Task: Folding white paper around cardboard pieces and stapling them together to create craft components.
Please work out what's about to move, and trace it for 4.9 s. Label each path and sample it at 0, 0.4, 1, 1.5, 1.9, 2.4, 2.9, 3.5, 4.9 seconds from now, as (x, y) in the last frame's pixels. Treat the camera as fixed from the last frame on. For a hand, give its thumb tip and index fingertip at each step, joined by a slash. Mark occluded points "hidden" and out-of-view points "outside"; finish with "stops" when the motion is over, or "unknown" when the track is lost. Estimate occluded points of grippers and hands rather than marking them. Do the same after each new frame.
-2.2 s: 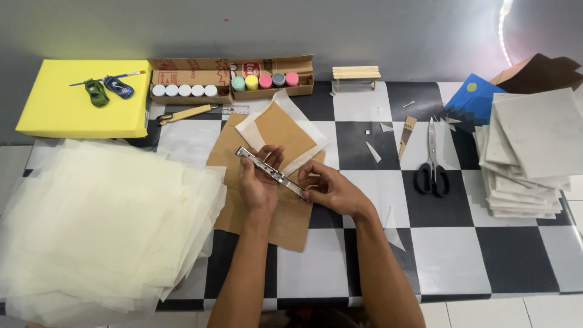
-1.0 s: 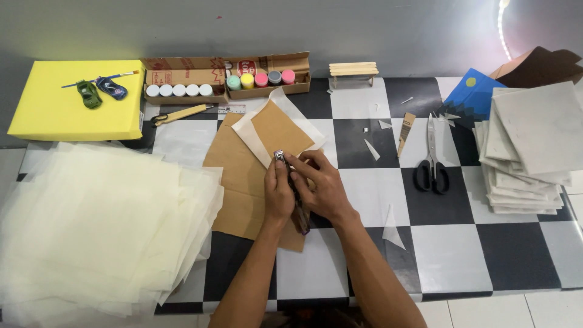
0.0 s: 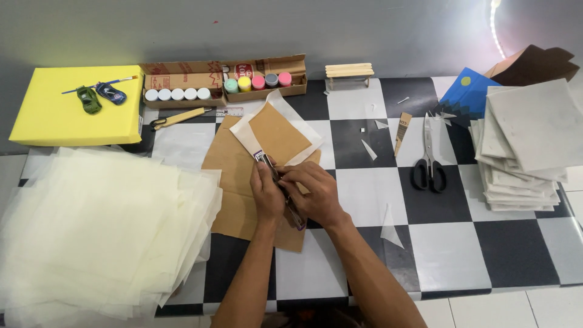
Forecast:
purple and metal stapler: (278, 186) (273, 183) (288, 187) (289, 185) (290, 183) (290, 184) (288, 183) (289, 184) (283, 168)
small strip of staples: (363, 130) (363, 130) (363, 130) hidden hidden hidden hidden (304, 158) hidden
left hand: (258, 161)/(275, 164) (252, 161)/(269, 162) (270, 164)/(286, 165) (271, 163)/(286, 164) (273, 161)/(288, 163) (272, 161)/(287, 162) (270, 161)/(285, 162) stops
right hand: (278, 178)/(280, 178) (282, 188)/(281, 182) (326, 123)/(327, 109) (337, 112)/(347, 103) (366, 131)/(368, 129) (369, 133)/(368, 134) (345, 130)/(337, 125) (304, 163)/(301, 153) (295, 183)/(296, 174)

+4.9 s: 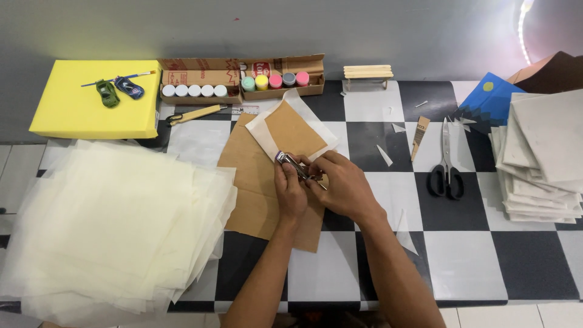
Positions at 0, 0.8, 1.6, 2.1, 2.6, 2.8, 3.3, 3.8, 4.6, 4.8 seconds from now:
purple and metal stapler: (299, 169) (294, 165) (303, 166) (307, 163) (314, 159) (314, 156) (329, 152) (336, 156) (343, 152) (336, 152)
left hand: (285, 161)/(300, 160) (283, 162)/(296, 160) (283, 161)/(293, 155) (299, 161)/(299, 155) (299, 162)/(293, 157) (297, 162)/(290, 158) (315, 165)/(305, 153) (326, 181)/(314, 149) (311, 165)/(318, 157) (308, 162)/(314, 156)
right hand: (311, 185)/(313, 177) (305, 173)/(305, 167) (313, 169)/(308, 159) (325, 167)/(320, 159) (323, 152)/(335, 133) (316, 150)/(353, 126) (317, 151)/(336, 130) (319, 158)/(328, 147) (334, 140)/(346, 141) (321, 150)/(323, 152)

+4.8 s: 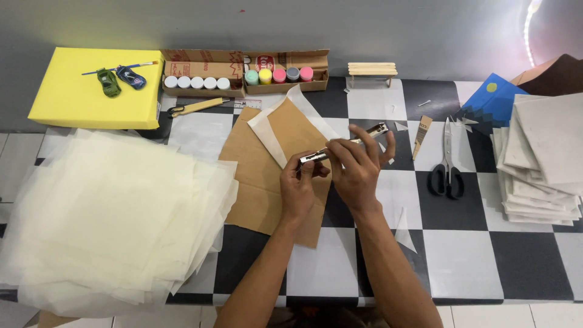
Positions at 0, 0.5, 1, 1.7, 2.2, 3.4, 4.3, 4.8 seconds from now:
purple and metal stapler: (339, 148) (332, 153) (334, 153) (339, 153) (342, 149) (329, 166) (355, 147) (323, 161)
left hand: (311, 157)/(317, 151) (308, 159)/(315, 153) (310, 160)/(317, 154) (312, 160)/(319, 154) (308, 159)/(316, 153) (329, 171)/(322, 142) (269, 160)/(264, 154) (285, 160)/(271, 164)
right hand: (324, 146)/(326, 147) (329, 149)/(325, 151) (336, 145)/(333, 145) (316, 163)/(315, 161) (398, 130)/(380, 117) (324, 178)/(319, 152) (349, 143)/(347, 137) (313, 167)/(313, 147)

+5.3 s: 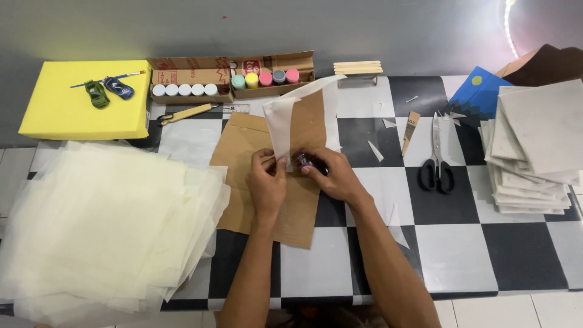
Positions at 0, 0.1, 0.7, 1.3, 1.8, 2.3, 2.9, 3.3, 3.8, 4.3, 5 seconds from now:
purple and metal stapler: (309, 162) (308, 163) (320, 154) (323, 155) (322, 156) (328, 151) (311, 148) (306, 163) stops
cardboard piece wrapped in white paper: (303, 121) (294, 119) (262, 111) (264, 121) (276, 110) (271, 119) (252, 117) (247, 122) (245, 125) (240, 129) (247, 135)
left hand: (284, 159)/(272, 153) (285, 158)/(283, 161) (275, 148)/(275, 156) (299, 154)/(295, 156) (300, 154)/(292, 153) (305, 156)/(298, 153) (292, 155)/(289, 158) (294, 155)/(288, 148) (293, 156)/(286, 147) (291, 154)/(284, 149) (296, 160)/(290, 157)
right hand: (302, 166)/(302, 153) (301, 164)/(301, 150) (295, 163)/(308, 149) (302, 153)/(311, 148) (299, 153)/(314, 146) (302, 153)/(310, 134) (310, 156)/(307, 138) (294, 167)/(297, 149) (295, 169)/(298, 150) (293, 173)/(297, 150) (293, 172)/(295, 155)

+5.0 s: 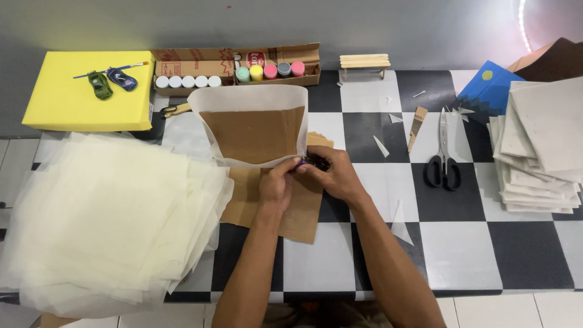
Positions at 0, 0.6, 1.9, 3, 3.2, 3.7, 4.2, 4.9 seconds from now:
purple and metal stapler: (312, 162) (313, 159) (311, 158) hidden hidden (354, 152) stops
cardboard piece wrapped in white paper: (251, 129) (263, 119) (267, 116) (299, 116) (301, 112) (277, 112) (268, 117) (308, 141)
left hand: (300, 155)/(295, 152) (294, 150)/(292, 142) (296, 149)/(295, 141) (307, 160)/(301, 146) (299, 153)/(294, 141) (299, 152)/(283, 139) (285, 151)/(274, 143) (275, 159)/(275, 155)
right hand: (297, 167)/(300, 150) (302, 161)/(302, 151) (300, 155)/(301, 159) (336, 139)/(337, 126) (335, 135)/(337, 130) (310, 147)/(310, 146) (319, 151)/(303, 144) (348, 138)/(360, 119)

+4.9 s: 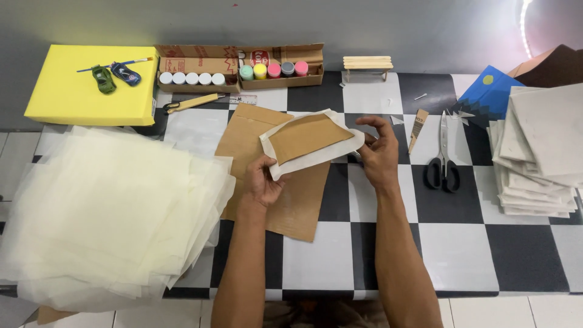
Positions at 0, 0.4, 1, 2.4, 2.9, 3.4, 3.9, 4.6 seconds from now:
cardboard piece wrapped in white paper: (311, 140) (313, 142) (317, 137) (302, 134) (269, 133) (255, 137) (259, 141) (253, 146)
left hand: (277, 158)/(278, 154) (276, 154)/(276, 148) (278, 146)/(270, 140) (263, 142)/(255, 144) (305, 147)/(303, 146) (296, 150)/(290, 146) (301, 147)/(298, 145) (300, 145)/(292, 142)
right hand: (351, 138)/(362, 120) (345, 141)/(355, 134) (348, 135)/(352, 133) (348, 134)/(340, 138) (316, 149)/(312, 151) (304, 151)/(307, 149) (306, 147)/(307, 150) (301, 152)/(301, 143)

